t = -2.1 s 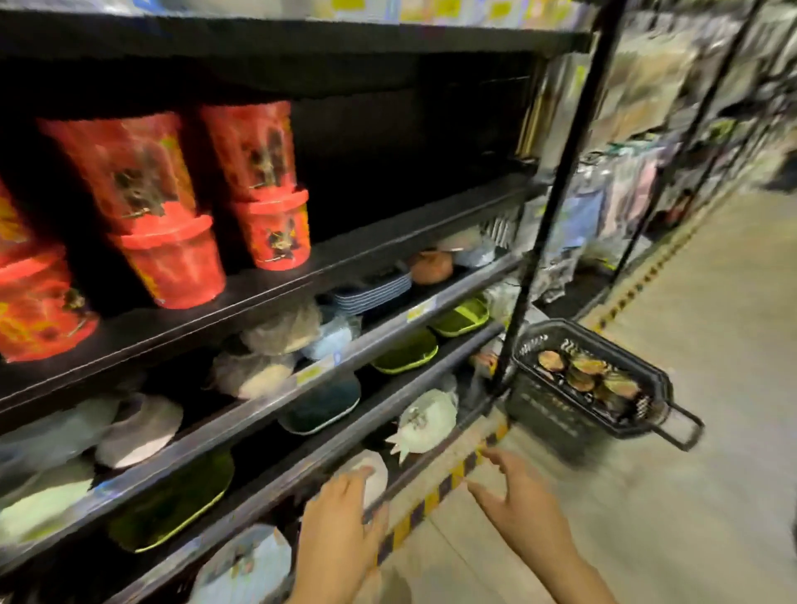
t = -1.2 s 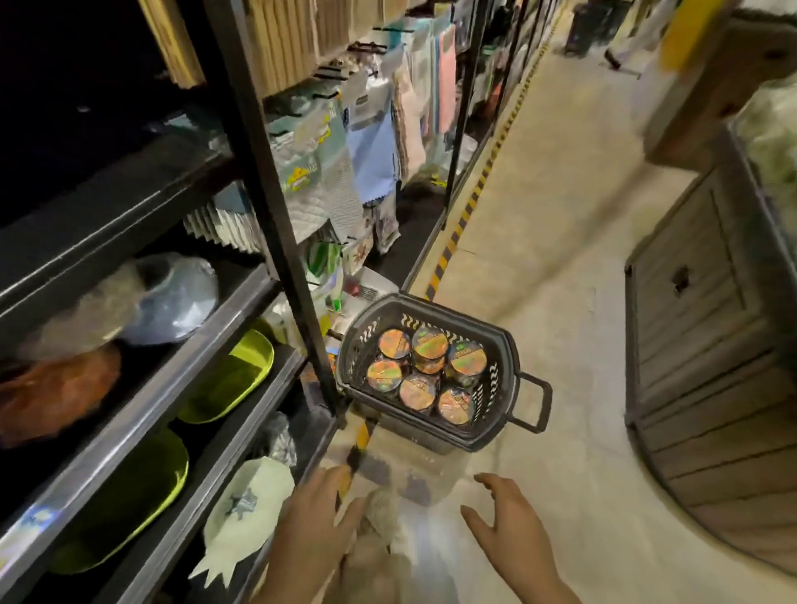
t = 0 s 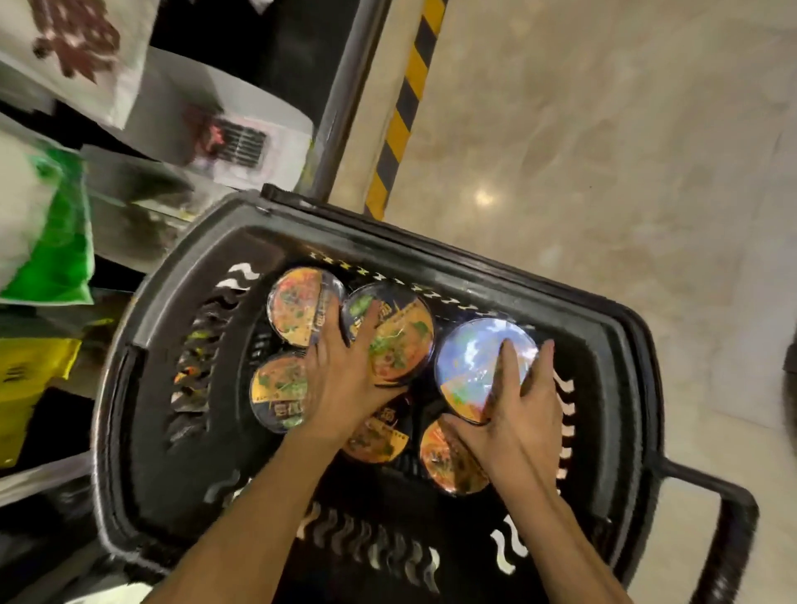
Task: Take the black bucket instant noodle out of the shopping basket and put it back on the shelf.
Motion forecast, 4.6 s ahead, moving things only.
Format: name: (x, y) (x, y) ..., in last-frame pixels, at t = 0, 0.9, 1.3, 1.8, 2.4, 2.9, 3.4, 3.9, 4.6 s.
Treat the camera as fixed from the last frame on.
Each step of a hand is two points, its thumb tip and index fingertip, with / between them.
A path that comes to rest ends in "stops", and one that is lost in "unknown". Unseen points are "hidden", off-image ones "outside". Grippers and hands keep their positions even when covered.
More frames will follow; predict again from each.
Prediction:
black and yellow instant noodle bucket: (389, 331) (366, 358) (366, 359) (172, 504) hidden hidden hidden hidden hidden
black and yellow instant noodle bucket: (486, 366) (474, 400) (482, 398) outside hidden hidden hidden hidden hidden
left hand: (408, 384)/(380, 294) (398, 384)/(321, 334) (381, 376)/(330, 333) outside/(138, 461) unknown
right hand: (437, 431)/(502, 356) (436, 417)/(528, 382) (453, 406)/(513, 392) unknown

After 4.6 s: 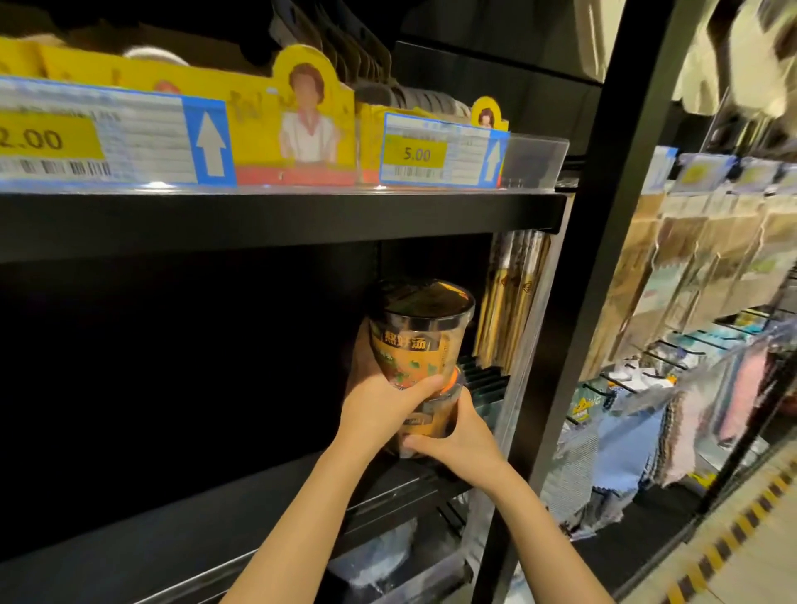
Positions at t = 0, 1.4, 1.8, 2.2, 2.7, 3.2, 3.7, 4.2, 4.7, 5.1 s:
left hand: (443, 377)/(407, 341) outside outside outside outside outside outside outside outside outside/(731, 602)
right hand: (402, 439)/(433, 376) outside outside outside outside outside outside outside outside outside

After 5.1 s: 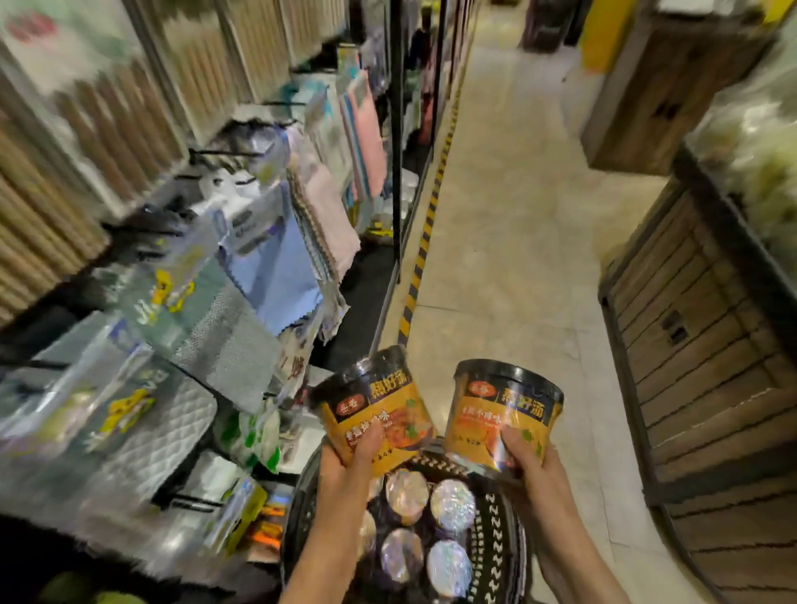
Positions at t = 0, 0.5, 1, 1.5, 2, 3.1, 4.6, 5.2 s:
black and yellow instant noodle bucket: (502, 417) outside hidden hidden hidden hidden hidden hidden
right hand: (489, 433)/(495, 422) outside/(385, 509) unknown

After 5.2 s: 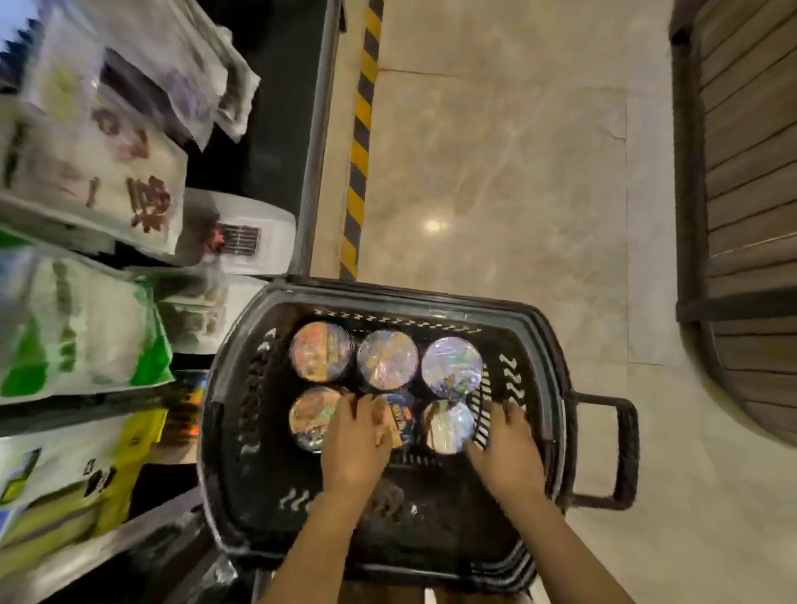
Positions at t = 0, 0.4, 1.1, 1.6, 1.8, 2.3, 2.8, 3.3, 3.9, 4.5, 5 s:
black and yellow instant noodle bucket: (387, 360) (387, 360) (395, 403) (394, 410) (394, 410) (371, 401) hidden hidden hidden hidden hidden
black and yellow instant noodle bucket: (452, 367) (452, 367) (452, 405) (454, 406) (458, 405) (496, 402) hidden hidden hidden hidden hidden
left hand: (390, 415)/(370, 381) (405, 392)/(377, 345) (412, 413)/(383, 382) (421, 432)/(365, 404) (421, 428)/(364, 407) (387, 399)/(341, 393) unknown
right hand: (463, 432)/(488, 396) (430, 398)/(460, 344) (439, 409)/(463, 385) (424, 424)/(484, 404) (429, 421)/(487, 404) (469, 407)/(493, 396) unknown

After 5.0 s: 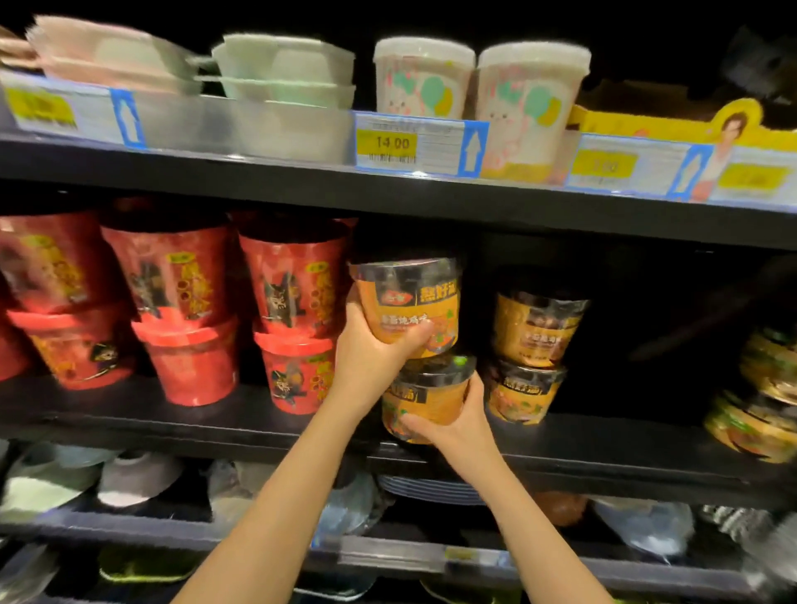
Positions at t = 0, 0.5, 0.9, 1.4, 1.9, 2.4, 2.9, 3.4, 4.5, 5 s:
black and yellow instant noodle bucket: (427, 397) (415, 383) stops
left hand: (435, 326)/(380, 285) (440, 343)/(389, 286) (434, 342)/(379, 288) (408, 368)/(381, 325) outside outside outside outside outside outside
right hand: (396, 419)/(457, 361) (393, 397)/(431, 370) (392, 399)/(424, 369) (430, 409)/(455, 374) outside outside outside outside outside outside

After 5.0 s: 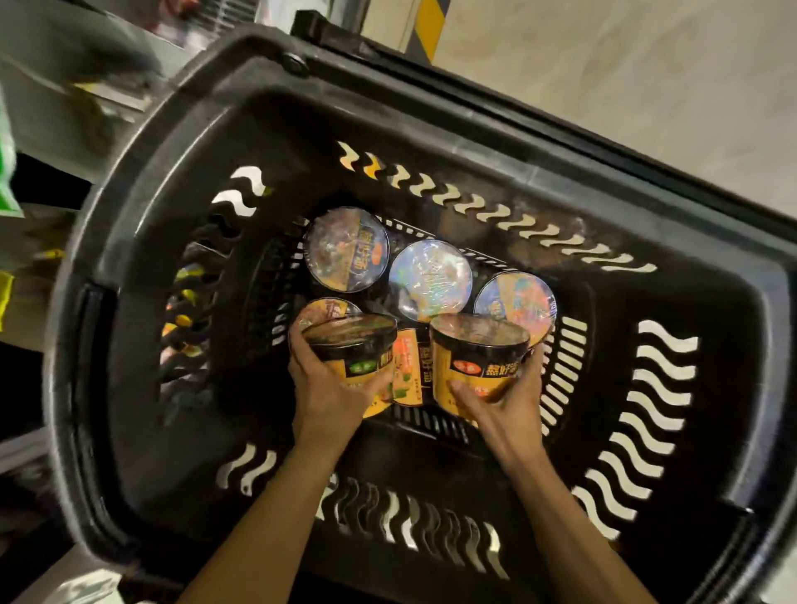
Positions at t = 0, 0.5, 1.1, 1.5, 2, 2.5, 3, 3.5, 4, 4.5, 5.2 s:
left hand: (390, 376)/(297, 322) (377, 367)/(306, 366) unknown
right hand: (444, 376)/(518, 331) (450, 386)/(492, 353) unknown

